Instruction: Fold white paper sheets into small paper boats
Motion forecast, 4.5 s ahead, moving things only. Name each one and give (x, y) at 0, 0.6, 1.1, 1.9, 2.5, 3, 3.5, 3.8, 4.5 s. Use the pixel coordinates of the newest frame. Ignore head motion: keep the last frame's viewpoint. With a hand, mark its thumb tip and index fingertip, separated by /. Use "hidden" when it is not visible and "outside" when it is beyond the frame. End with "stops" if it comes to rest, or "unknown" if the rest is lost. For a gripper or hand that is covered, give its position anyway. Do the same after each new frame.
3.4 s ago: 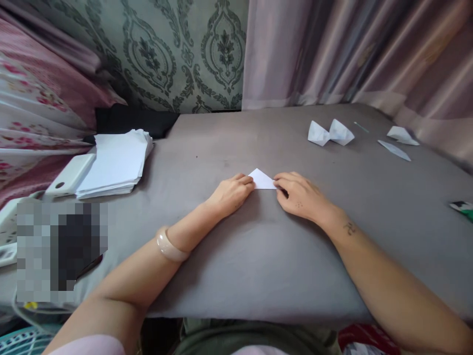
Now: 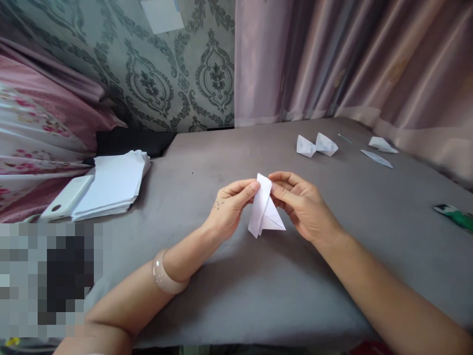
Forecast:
folded white paper sheet: (265, 209) (268, 210) (266, 210) (265, 211) (261, 211) (261, 210) (254, 214) (252, 211) (239, 190)
left hand: (259, 184)/(263, 185) (261, 186)/(263, 189) (260, 186)/(263, 190) (260, 185)/(263, 187) (264, 186)/(261, 186) (257, 175)/(259, 188) (246, 185)/(246, 190) (248, 183)/(247, 190) (233, 166)/(233, 173)
right hand: (271, 184)/(273, 179) (277, 185)/(279, 179) (278, 186)/(276, 192) (275, 186)/(265, 184) (266, 187)/(266, 186) (265, 193)/(263, 189) (259, 200)/(248, 196) (258, 198)/(253, 196) (238, 186)/(233, 182)

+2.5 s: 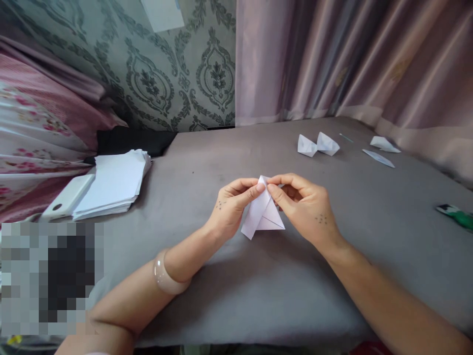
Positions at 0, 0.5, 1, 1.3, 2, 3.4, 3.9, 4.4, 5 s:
folded white paper sheet: (262, 211) (262, 209) (255, 213) (253, 210) (240, 189) (230, 207) (233, 211) (235, 213) (224, 218)
left hand: (265, 185)/(262, 185) (258, 174)/(260, 188) (247, 184)/(247, 190) (249, 182)/(248, 189) (234, 166)/(234, 173) (226, 175)/(230, 176) (227, 178)/(230, 181) (227, 181)/(230, 185) (228, 181)/(230, 188)
right hand: (267, 187)/(267, 185) (266, 193)/(264, 188) (260, 200)/(249, 195) (259, 198)/(254, 195) (239, 185)/(234, 181) (231, 184)/(243, 197) (228, 187)/(233, 182) (232, 191)/(229, 181) (234, 199)/(224, 184)

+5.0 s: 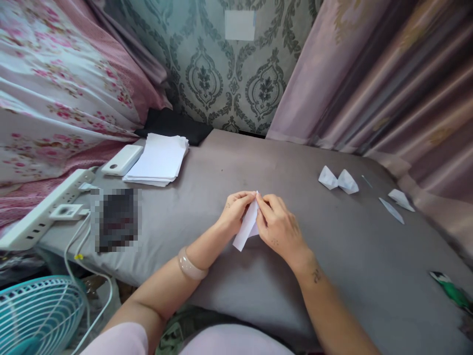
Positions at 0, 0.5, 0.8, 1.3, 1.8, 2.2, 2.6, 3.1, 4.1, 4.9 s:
folded white paper sheet: (249, 222) (257, 223) (255, 224) (258, 224) (290, 234) (284, 196) (286, 200) (284, 198) (269, 201) (270, 203)
left hand: (261, 194)/(259, 199) (264, 194)/(259, 198) (265, 194)/(261, 198) (265, 195)/(263, 198) (266, 206)/(275, 205) (265, 213)/(265, 215) (272, 220)/(270, 221) (275, 218)/(276, 201) (271, 187)/(268, 188) (272, 190)/(273, 185)
right hand: (261, 210)/(255, 194) (270, 198)/(262, 202) (262, 198)/(260, 202) (263, 200)/(263, 204) (272, 202)/(269, 210) (282, 206)/(276, 195) (289, 196)/(286, 195) (289, 193)/(283, 192) (278, 197)/(275, 185) (276, 193)/(276, 187)

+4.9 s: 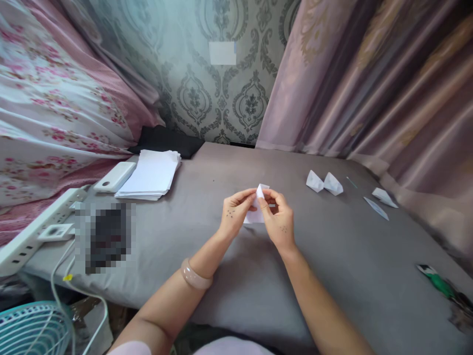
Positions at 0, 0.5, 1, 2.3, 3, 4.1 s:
folded white paper sheet: (256, 208) (259, 209) (255, 219) (251, 221) stops
left hand: (257, 195)/(258, 190) (261, 197)/(261, 193) (258, 196)/(259, 197) (250, 197)/(249, 198) (252, 195)/(251, 199) (256, 197)/(253, 201)
right hand: (261, 198)/(261, 192) (266, 195)/(262, 197) (260, 199)/(258, 206) (252, 203)/(251, 195) (254, 208)/(246, 196) (253, 202)/(252, 204)

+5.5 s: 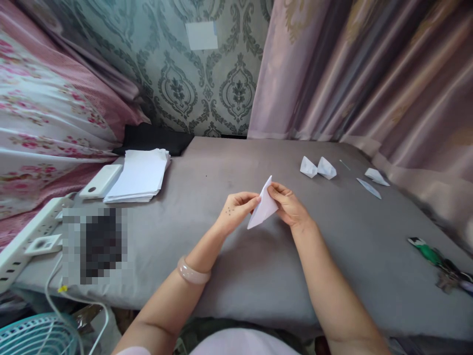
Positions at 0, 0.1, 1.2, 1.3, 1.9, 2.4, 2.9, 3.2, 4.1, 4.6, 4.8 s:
folded white paper sheet: (264, 205) (262, 204) (250, 198) (250, 199) (250, 198) (250, 202) (249, 197) (250, 199) (250, 208) stops
left hand: (262, 200)/(263, 200) (261, 202)/(262, 199) (240, 201)/(249, 185) (242, 202)/(251, 189) (249, 197)/(245, 187) (249, 199)/(244, 194) (249, 201)/(245, 194) (248, 199)/(244, 197) (237, 210)/(246, 203) (243, 204)/(243, 206) (242, 202)/(242, 205)
right hand: (268, 188)/(266, 189) (265, 189)/(264, 188) (260, 199)/(252, 181) (261, 201)/(250, 183) (262, 207)/(251, 184) (256, 198)/(252, 200) (251, 202)/(251, 196) (252, 201)/(252, 198) (263, 208)/(254, 203) (258, 205)/(258, 208) (259, 203)/(260, 207)

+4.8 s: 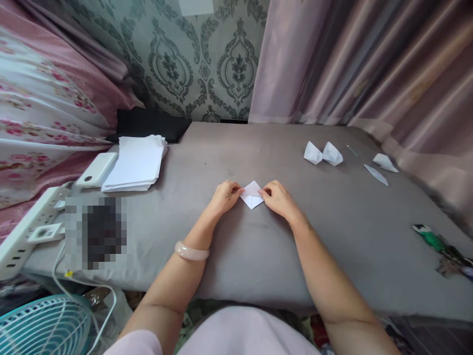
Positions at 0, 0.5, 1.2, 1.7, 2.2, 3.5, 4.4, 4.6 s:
folded white paper sheet: (252, 194) (252, 194) (256, 182) (258, 195) (254, 179) (250, 190) stops
left hand: (243, 190)/(243, 193) (242, 190)/(240, 191) (247, 183)/(243, 181) (257, 196)/(253, 186) (251, 185)/(246, 177) (242, 191)/(237, 196) (249, 197)/(251, 196) (250, 196)/(250, 195)
right hand: (261, 191)/(262, 195) (261, 192)/(263, 190) (263, 181)/(263, 183) (259, 185)/(258, 187) (255, 185)/(252, 182) (259, 190)/(263, 195) (259, 191)/(261, 192) (261, 194)/(260, 195)

